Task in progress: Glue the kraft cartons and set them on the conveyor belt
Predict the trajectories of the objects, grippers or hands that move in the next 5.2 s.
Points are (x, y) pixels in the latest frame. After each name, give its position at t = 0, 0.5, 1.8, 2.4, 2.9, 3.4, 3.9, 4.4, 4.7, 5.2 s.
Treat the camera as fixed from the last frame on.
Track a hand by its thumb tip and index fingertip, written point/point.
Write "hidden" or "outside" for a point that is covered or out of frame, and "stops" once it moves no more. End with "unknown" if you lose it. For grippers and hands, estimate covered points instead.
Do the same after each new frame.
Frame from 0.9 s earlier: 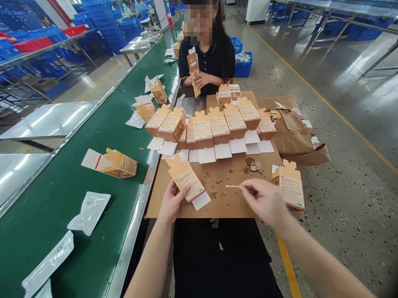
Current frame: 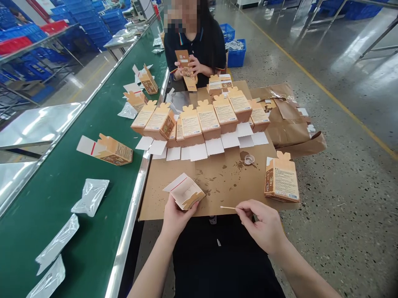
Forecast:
cotton glue swab: (229, 208) (223, 211) (261, 178) (250, 157) (215, 198) (229, 197) (236, 201) (236, 198) (245, 196) (263, 168)
kraft carton: (187, 193) (103, 206) (114, 136) stops
kraft carton: (144, 118) (144, 118) (101, 135) (180, 184) (181, 180) (196, 194) (125, 200) (35, 202) stops
kraft carton: hidden hidden hidden hidden (137, 124) (137, 124) (137, 124) (137, 124) (137, 124) (131, 139)
left hand: (200, 202)/(185, 191) (127, 202)/(100, 211) (115, 152)/(116, 146) (195, 190)/(187, 181) (197, 188)/(187, 180) (206, 201)/(194, 187) (154, 200)/(130, 199) (122, 200)/(86, 210) (124, 173)/(111, 170) (137, 149)/(138, 150)
right hand: (239, 206)/(237, 215) (234, 208)/(232, 219) (275, 180)/(270, 185) (256, 156)/(256, 165) (218, 197)/(216, 204) (239, 197)/(236, 204) (245, 200)/(244, 209) (247, 200)/(246, 204) (257, 200)/(256, 204) (277, 170)/(272, 175)

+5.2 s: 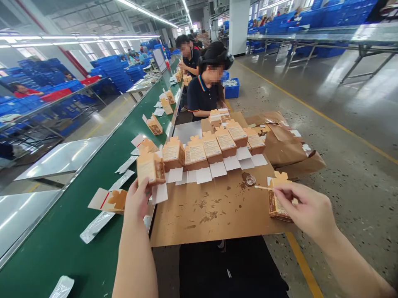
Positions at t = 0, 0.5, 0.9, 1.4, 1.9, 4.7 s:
cotton glue swab: (264, 188) (254, 179) (214, 217) (232, 211) (233, 220) hidden
kraft carton: (150, 167) (186, 200) (190, 198) (199, 208) (115, 226) (149, 150)
kraft carton: (173, 153) (173, 153) (173, 153) (173, 153) (173, 153) (153, 179)
left hand: (152, 175)/(151, 176) (199, 211)/(189, 203) (203, 210)/(192, 203) (209, 219)/(197, 206) (138, 225)/(106, 233) (158, 182)/(151, 174)
right hand: (277, 189)/(273, 194) (260, 178)/(260, 184) (219, 216)/(217, 224) (242, 211)/(240, 218) (242, 219)/(242, 227) unknown

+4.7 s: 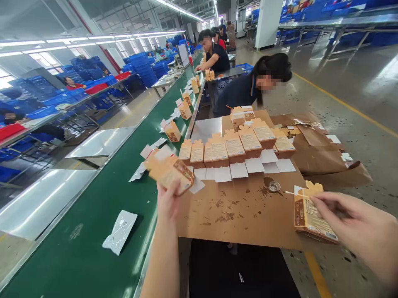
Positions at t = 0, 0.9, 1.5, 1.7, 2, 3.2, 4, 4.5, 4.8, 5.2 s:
cotton glue swab: hidden (230, 209) (238, 212) (242, 217) (256, 223) (286, 189) (232, 209) (243, 212) (248, 223) (263, 231)
kraft carton: (171, 171) (203, 197) (210, 203) (211, 203) (152, 207) (171, 171) stops
kraft carton: (185, 151) (185, 151) (185, 151) (185, 151) (185, 151) (168, 151) (206, 190) (210, 197) (213, 202) (137, 201)
left hand: (176, 175)/(169, 166) (210, 200)/(195, 189) (216, 212)/(200, 196) (217, 210)/(199, 196) (168, 199)/(142, 196) (173, 158)/(164, 156) (216, 198)/(204, 190) unknown

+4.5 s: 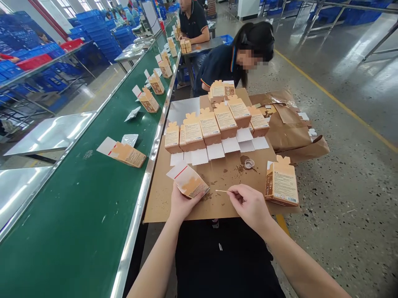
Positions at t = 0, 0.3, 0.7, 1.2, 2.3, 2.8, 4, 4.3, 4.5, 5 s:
cotton glue swab: (222, 191) (226, 201) (239, 206) (224, 204) (255, 163) (253, 161) (225, 198) (236, 198) (232, 196) (244, 192)
kraft carton: (189, 181) (192, 185) (105, 194) (104, 192) (124, 135) stops
kraft carton: (172, 137) (172, 137) (172, 137) (172, 137) (153, 148) (181, 174) (189, 187) (110, 203) (100, 199) (126, 130)
right hand: (231, 191)/(228, 198) (236, 201)/(233, 209) (250, 205)/(247, 212) (235, 203)/(234, 211) (263, 162)/(261, 169) (258, 160)/(257, 167) (236, 198)/(232, 205) (247, 198)/(245, 204) (242, 196)/(241, 201) (256, 196)/(255, 201)

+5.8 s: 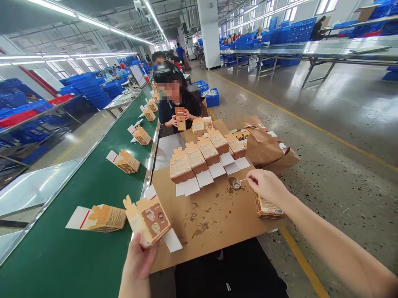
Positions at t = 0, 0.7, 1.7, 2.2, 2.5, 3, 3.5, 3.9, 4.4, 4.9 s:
cotton glue swab: (243, 180) (229, 195) (228, 235) (228, 235) (218, 235) (233, 228) (248, 202) (240, 182) (206, 222) (212, 219)
kraft carton: (148, 219) (177, 213) (188, 223) (100, 259) (86, 257) (118, 191) stops
kraft carton: hidden (160, 170) (160, 170) (160, 170) (160, 170) (160, 170) (155, 194) (164, 215) (172, 210) (181, 214)
left hand: (140, 223)/(146, 212) (189, 219)/(179, 213) (200, 231)/(182, 223) (132, 244)/(92, 255) (117, 246)/(80, 261) (135, 193)/(129, 191) (153, 211)/(145, 207) (180, 222)/(173, 214) (189, 216)/(179, 209) (199, 224)/(181, 213)
right hand: (250, 178)/(250, 185) (234, 195)/(233, 200) (237, 232)/(236, 243) (238, 231)/(238, 243) (227, 230)/(227, 241) (243, 225)/(244, 234) (260, 202)/(258, 208) (243, 180)/(245, 187) (211, 219)/(209, 228) (219, 217)/(218, 226)

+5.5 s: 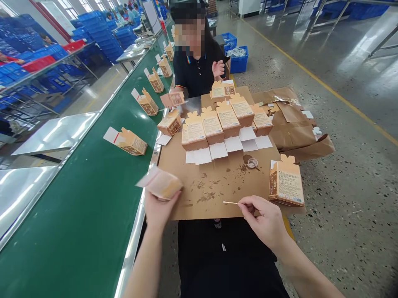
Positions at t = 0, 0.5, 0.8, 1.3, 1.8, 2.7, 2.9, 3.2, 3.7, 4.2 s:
cotton glue swab: (231, 203) (229, 201) (239, 199) (254, 201) (274, 168) (257, 161) (255, 160) (216, 196) (227, 197) (238, 203)
kraft carton: (163, 184) (98, 199) (119, 150) stops
kraft carton: hidden (171, 117) (171, 117) (171, 117) (134, 150) (185, 182) (186, 181) (185, 178) (194, 187) (141, 198)
left hand: (178, 190)/(156, 186) (131, 198)/(101, 201) (130, 198)/(93, 204) (168, 122)/(157, 109) (140, 166)/(134, 154) (194, 187)/(185, 179) (197, 185)/(187, 179) (197, 182)/(187, 177) (207, 197)/(189, 187) (164, 197)/(134, 200)
right hand: (242, 202)/(239, 211) (240, 200)/(239, 207) (251, 200)/(250, 206) (268, 204)/(265, 208) (291, 170)/(286, 173) (262, 160)/(260, 166) (261, 161)/(260, 167) (222, 195)/(220, 201) (237, 197)/(234, 205) (249, 204)/(247, 213)

